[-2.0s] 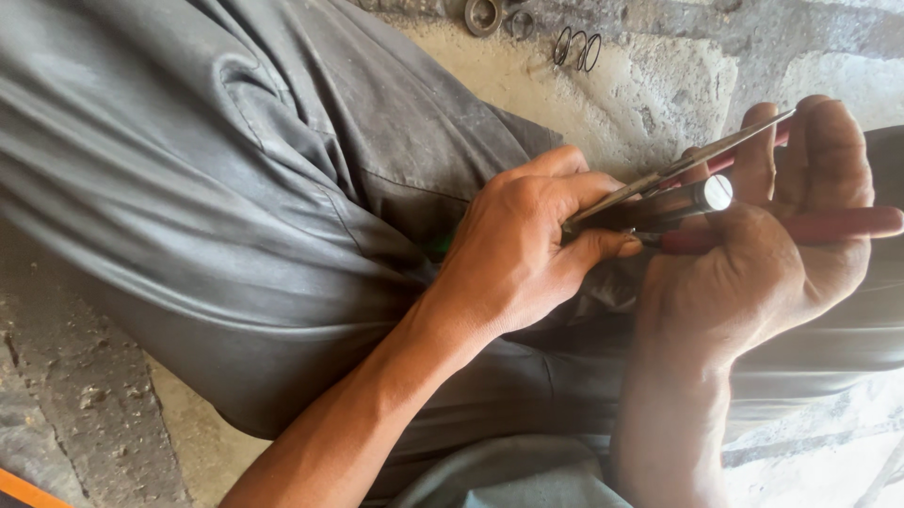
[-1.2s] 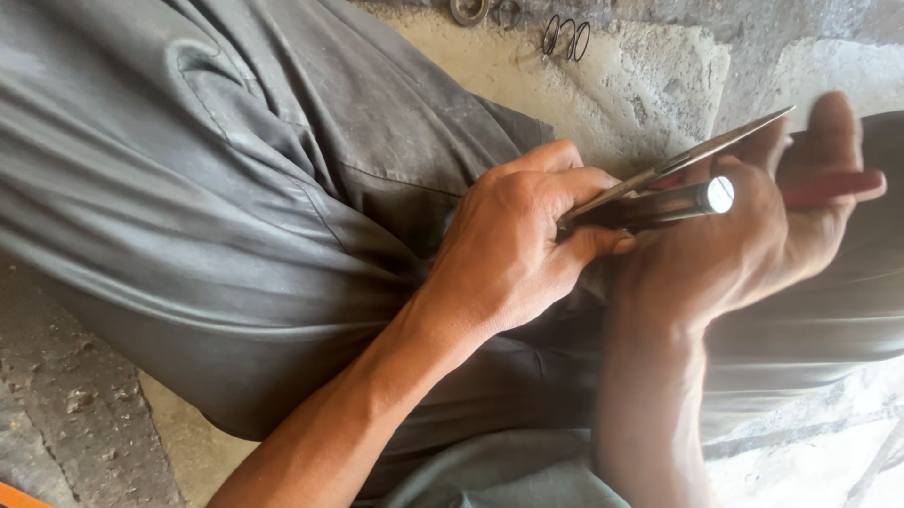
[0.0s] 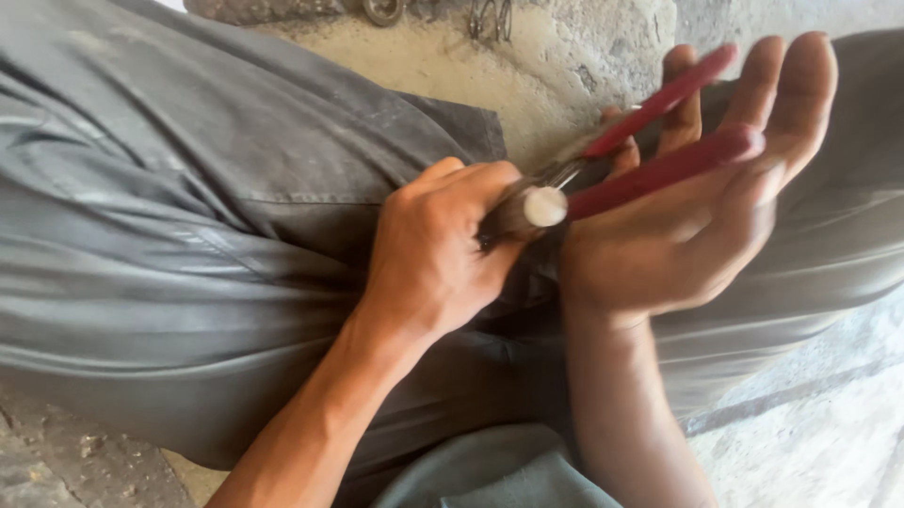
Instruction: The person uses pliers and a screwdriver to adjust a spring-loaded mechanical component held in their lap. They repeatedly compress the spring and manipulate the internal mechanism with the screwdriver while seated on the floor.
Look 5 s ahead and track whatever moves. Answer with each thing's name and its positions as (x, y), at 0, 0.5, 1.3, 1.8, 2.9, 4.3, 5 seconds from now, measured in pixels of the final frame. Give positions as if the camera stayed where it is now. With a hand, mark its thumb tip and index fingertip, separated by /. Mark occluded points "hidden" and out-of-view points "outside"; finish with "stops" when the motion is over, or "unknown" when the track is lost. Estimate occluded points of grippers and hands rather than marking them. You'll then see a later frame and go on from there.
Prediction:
red-handled circlip pliers: (600, 190) (570, 202) (568, 165) (600, 202) (650, 216) (588, 215) (580, 216)
green-handled flat screwdriver: (516, 195) (510, 166) (471, 195) (480, 184) (474, 212) (464, 244) (454, 246)
steel shaft with gear: (523, 216) (506, 204) (466, 238) (476, 228) (487, 250) (496, 253) (494, 246)
left hand: (528, 226)/(512, 212) (561, 237)/(546, 178) (535, 186)/(524, 133) (537, 202)/(542, 158) (520, 267)/(535, 216) (522, 257)/(540, 208) (517, 253)/(531, 206)
right hand: (735, 152)/(779, 61) (704, 24)/(680, 48) (731, 17)/(724, 45) (681, 249)/(627, 200) (794, 274)/(724, 56) (674, 187)/(628, 90) (681, 167)/(645, 112)

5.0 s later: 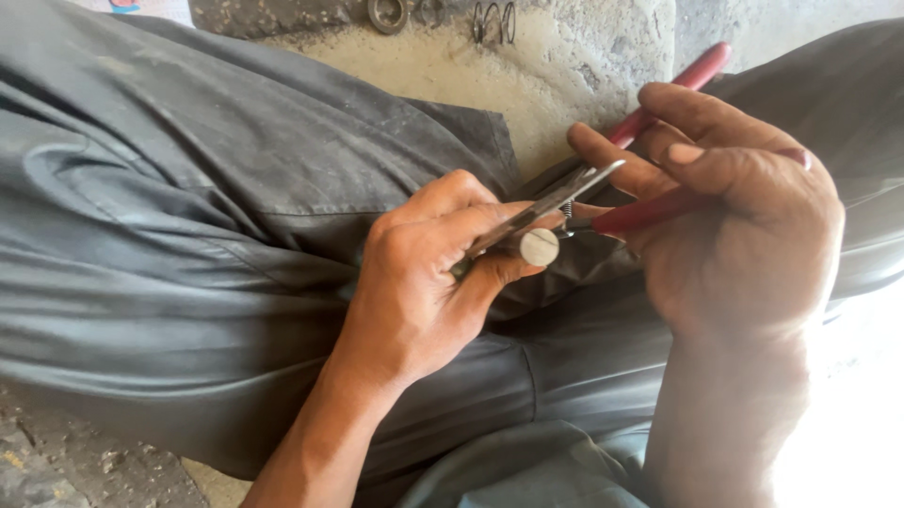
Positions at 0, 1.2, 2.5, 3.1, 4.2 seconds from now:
red-handled circlip pliers: (600, 214) (596, 234) (598, 220) (575, 203) (573, 212)
right hand: (700, 163)/(660, 112) (713, 178)/(730, 92) (656, 234)/(640, 166) (661, 191)/(658, 75) (631, 271)/(637, 185)

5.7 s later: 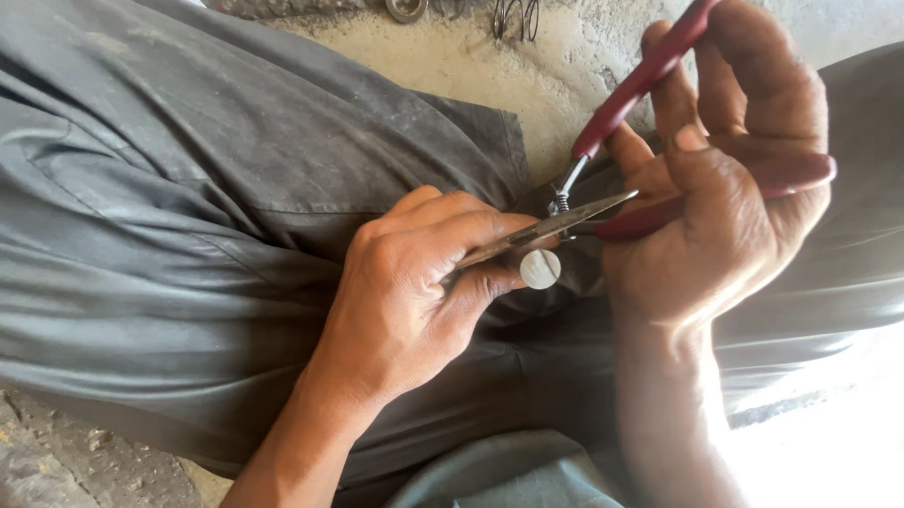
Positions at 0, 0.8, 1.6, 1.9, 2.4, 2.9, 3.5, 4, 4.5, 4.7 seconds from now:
red-handled circlip pliers: (593, 205) (598, 186) (599, 194) (600, 197) (593, 202) (587, 231) (556, 212) (552, 208) (541, 204) (541, 218)
green-handled flat screwdriver: (477, 257) (485, 253) (481, 254) (482, 253) (481, 254) (482, 257) (485, 252) (472, 254) (331, 393) (478, 491)
steel shaft with gear: (525, 264) (543, 259) (535, 257) (537, 254) (538, 255) (541, 255) (545, 252) (532, 245) (489, 247) (491, 260)
left hand: (530, 276)/(535, 229) (529, 268)/(536, 219) (527, 266)/(533, 217) (527, 265)/(534, 214) (526, 264)/(530, 213) (528, 260)/(536, 214) (533, 265)/(537, 221) (525, 263)/(533, 211) (413, 416)/(399, 377) (501, 467)/(478, 401)
right hand: (687, 150)/(735, 39) (702, 109)/(767, 13) (683, 149)/(751, 74) (677, 176)/(762, 82) (673, 185)/(773, 83) (651, 224)/(760, 155) (569, 263)/(733, 64) (562, 251)/(728, 54) (565, 240)/(716, 61) (565, 250)/(713, 57)

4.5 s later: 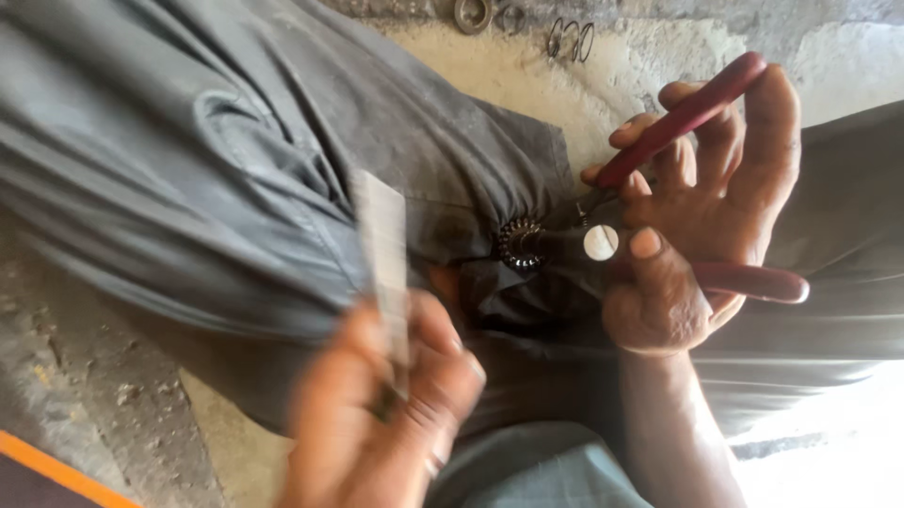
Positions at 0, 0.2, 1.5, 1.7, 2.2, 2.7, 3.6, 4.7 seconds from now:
green-handled flat screwdriver: (393, 360) (497, 477) (518, 390) (531, 382) (535, 375) (546, 383) stops
left hand: (465, 389)/(453, 353) (519, 457)/(502, 394) (530, 410)/(526, 388) (543, 394)/(537, 383) (547, 386)/(535, 369) (555, 391)/(561, 391) (557, 385)/(555, 376) (563, 388)/(570, 389)
right hand: (640, 240)/(769, 113) (639, 248)/(768, 110) (660, 232)/(780, 107) (664, 233)/(784, 107) (657, 229)/(779, 108) (648, 219)/(772, 103) (643, 223)/(764, 95) (650, 217)/(759, 90)

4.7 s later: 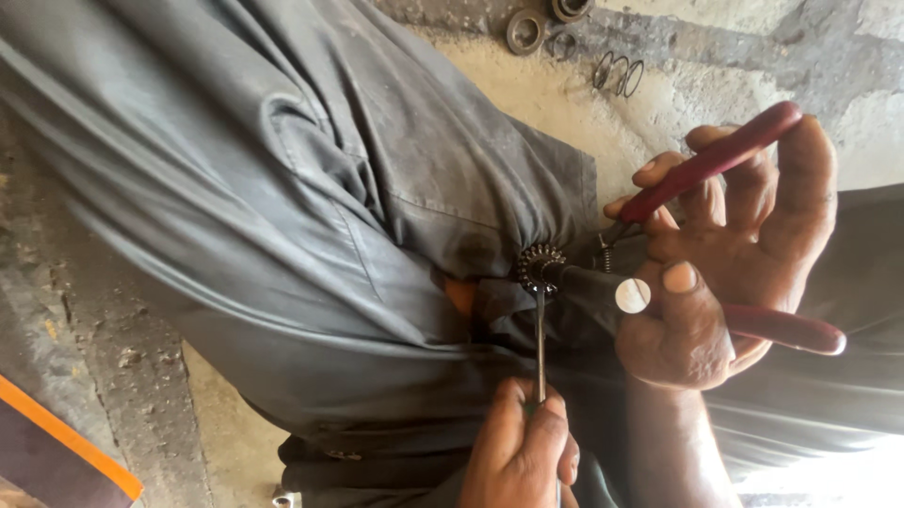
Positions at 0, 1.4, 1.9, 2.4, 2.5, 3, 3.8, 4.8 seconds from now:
green-handled flat screwdriver: (540, 399) (534, 398) (563, 393) (577, 381) (577, 386) (573, 391) (529, 405) (468, 341)
left hand: (557, 410)/(563, 412) (550, 410)/(542, 408) (575, 399)/(586, 406) (586, 378)/(602, 380) (586, 377)/(600, 375) (591, 395)/(593, 380) (549, 415)/(549, 416) (460, 385)/(453, 333)

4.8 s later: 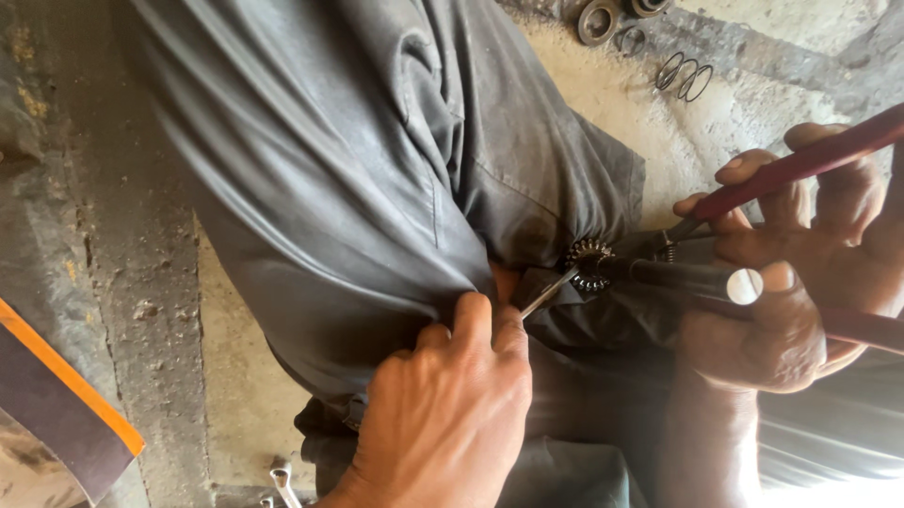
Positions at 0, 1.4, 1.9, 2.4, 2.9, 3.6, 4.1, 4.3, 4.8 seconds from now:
red-handled circlip pliers: (699, 247) (718, 218) (714, 219) (710, 225) (706, 225) (711, 234) (719, 248) (731, 250) (850, 307)
green-handled flat screwdriver: (511, 322) (507, 293) (505, 318) (512, 331) (520, 368) (518, 355) (464, 394) (529, 303) (618, 193)
steel shaft with gear: (657, 275) (681, 246) (690, 239) (669, 253) (641, 259) (641, 247) (644, 244) (653, 241) (665, 206)
left hand: (500, 364)/(495, 312) (493, 335)/(485, 318) (501, 351)/(509, 297) (502, 367)/(501, 323) (527, 381)/(526, 346) (526, 388)/(519, 335) (478, 417)/(469, 380) (567, 334)/(554, 280) (699, 214)/(668, 194)
right hand: (772, 251)/(894, 153) (789, 226)/outside (802, 221)/outside (794, 229)/(899, 118) (796, 227)/outside (804, 233)/(888, 136) (801, 231)/(884, 109) (809, 239)/(889, 116) outside

